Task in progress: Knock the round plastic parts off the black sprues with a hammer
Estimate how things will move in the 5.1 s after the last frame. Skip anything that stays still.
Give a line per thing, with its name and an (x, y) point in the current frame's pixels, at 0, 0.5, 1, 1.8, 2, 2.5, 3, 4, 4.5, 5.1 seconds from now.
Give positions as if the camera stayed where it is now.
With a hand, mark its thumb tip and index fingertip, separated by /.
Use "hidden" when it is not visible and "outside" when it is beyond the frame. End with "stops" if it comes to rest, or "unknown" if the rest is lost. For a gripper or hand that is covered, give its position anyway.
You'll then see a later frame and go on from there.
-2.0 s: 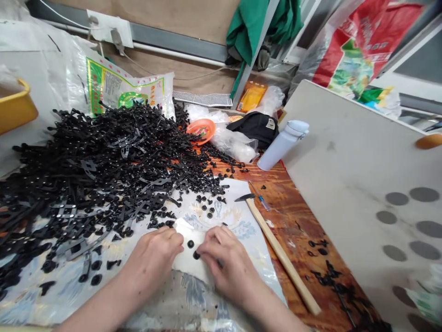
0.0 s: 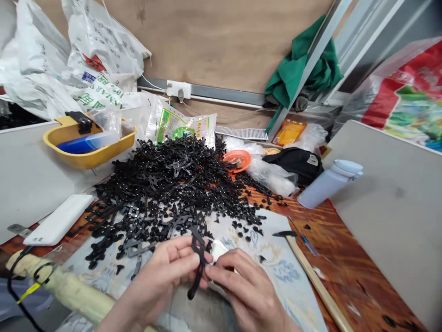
wooden-handled hammer: (314, 279) (314, 279) (314, 279) (314, 279) (320, 264) (344, 282) (318, 293) (321, 294) (299, 285) (302, 276)
X-shaped black plastic sprue: (198, 254) (231, 294) outside (231, 329) (236, 327) (232, 316) (240, 310) (243, 311) (238, 316) (226, 303)
left hand: (203, 247)/(210, 251) (213, 306)/(229, 287) outside (238, 302)/outside (238, 294)/(232, 322) (236, 284)/(229, 311) (243, 281)/(236, 304) (246, 282)/(238, 303) (241, 284)/(234, 304) (234, 282)/(226, 299)
right hand: (223, 281)/(202, 272) (250, 299)/(239, 283) (251, 327)/(243, 318) (293, 268)/(293, 263) (300, 261)/(306, 254) (308, 291)/(302, 303) (287, 307)/(266, 281) (292, 318)/(269, 276) (290, 321)/(264, 281) (282, 299)/(261, 272)

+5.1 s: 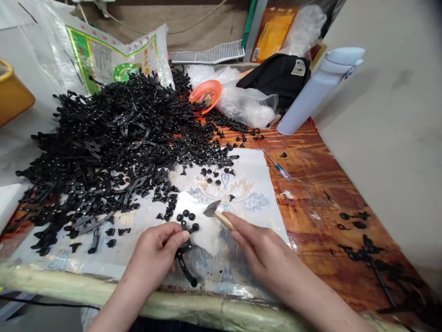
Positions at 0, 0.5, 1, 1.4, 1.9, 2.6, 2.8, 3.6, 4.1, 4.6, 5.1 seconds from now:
wooden-handled hammer: (230, 224) (230, 225) (230, 224) (230, 224) (228, 221) (215, 221) (215, 218) (228, 249) (214, 256) (203, 232) (185, 218)
X-shaped black plastic sprue: (180, 254) (170, 237) (172, 235) (173, 235) (173, 236) (172, 235) (172, 234) (181, 245) (179, 260) (162, 254) (147, 266)
left hand: (190, 232)/(182, 249) (187, 221)/(184, 232) (186, 220)/(182, 232) (187, 219)/(184, 230) (189, 221)/(181, 236) (187, 220)/(176, 235) (186, 219)/(178, 235) (180, 260)/(184, 238) (169, 241)/(178, 247) (176, 254)/(177, 245) (157, 237)/(159, 240)
right hand: (236, 235)/(220, 215) (236, 236)/(217, 216) (237, 237)/(218, 215) (237, 237)/(218, 216) (235, 233)/(215, 216) (226, 230)/(207, 213) (226, 228)/(207, 211) (199, 258)/(204, 249) (194, 281)/(200, 265) (182, 241)/(189, 228) (185, 224)/(182, 226)

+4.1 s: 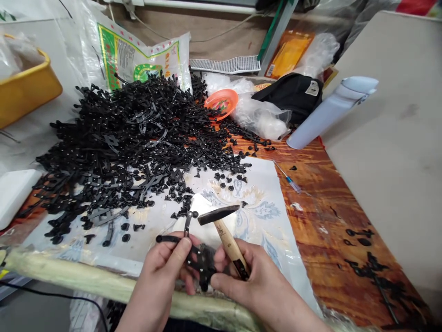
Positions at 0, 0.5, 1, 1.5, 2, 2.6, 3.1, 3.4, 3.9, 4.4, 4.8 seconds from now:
wooden-handled hammer: (235, 256) (229, 233) (203, 218) (255, 201) (235, 219) (238, 228) (239, 227) (248, 235) (244, 235) (254, 245) (246, 239)
X-shaped black plastic sprue: (200, 258) (185, 250) (169, 261) (175, 262) (185, 268) (200, 266) (203, 267) (200, 266) (201, 267) (202, 263) (201, 263)
left hand: (194, 239)/(199, 245) (201, 252)/(198, 243) (179, 234)/(176, 237) (188, 231)/(182, 232) (197, 233)/(190, 246) (215, 235)/(205, 247) (218, 238)/(206, 248) (213, 238)/(204, 246) (215, 239)/(204, 247) (213, 235)/(204, 248) (209, 233)/(203, 251)
right hand: (214, 280)/(218, 265) (205, 239)/(208, 228) (200, 223)/(198, 226) (247, 206)/(245, 207) (222, 223)/(227, 230) (240, 236)/(234, 238) (242, 236)/(236, 239) (253, 246)/(241, 248) (248, 243)/(237, 243) (258, 259)/(240, 226) (262, 252)/(242, 220)

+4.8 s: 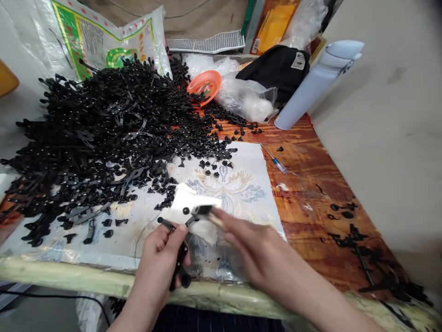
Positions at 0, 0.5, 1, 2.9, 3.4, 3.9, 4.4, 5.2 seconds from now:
wooden-handled hammer: (221, 224) (228, 223) (237, 211) (207, 217) (228, 192) (186, 195) (190, 207) (217, 199)
X-shaped black plastic sprue: (181, 252) (181, 249) (170, 242) (173, 229) (172, 220) (161, 231) (153, 234) (176, 227)
round black plastic cap: (194, 215) (193, 213) (192, 212) (188, 240) (184, 234) (175, 248) (174, 249) (195, 240)
left hand: (188, 222)/(184, 239) (190, 222)/(185, 234) (179, 220)/(174, 242) (180, 220)/(165, 238) (178, 215)/(159, 228) (169, 223)/(148, 239) (162, 225)/(144, 247) (184, 220)/(164, 236)
right hand: (237, 235)/(217, 205) (234, 234)/(214, 212) (236, 217)/(220, 200) (217, 225)/(199, 207) (229, 201)/(212, 186) (182, 205)/(187, 208) (191, 212)/(195, 221) (210, 206)/(211, 213)

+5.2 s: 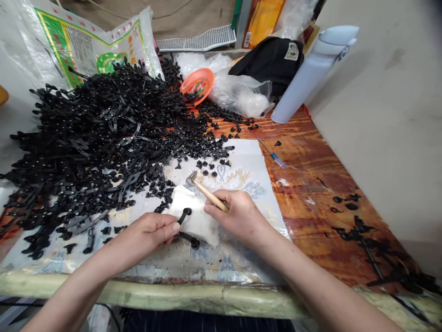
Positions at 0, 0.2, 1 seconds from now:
right hand: (209, 208)/(210, 214) (206, 207)/(212, 217) (206, 211)/(217, 222)

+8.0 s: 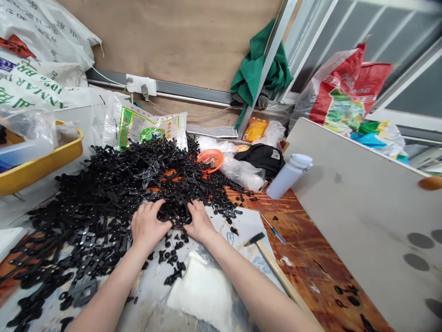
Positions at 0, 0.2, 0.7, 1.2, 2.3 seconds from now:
bunch of black plastic parts: (176, 205) (173, 206) (162, 204) (177, 197) (177, 197)
left hand: (172, 213)/(166, 201) (171, 204)/(159, 196) (163, 208)/(153, 197) (185, 258)/(194, 252) (188, 269)/(193, 270)
right hand: (180, 224)/(183, 203) (177, 218)/(178, 208) (191, 258)/(188, 253) (235, 261)/(228, 261) (209, 258)/(208, 266)

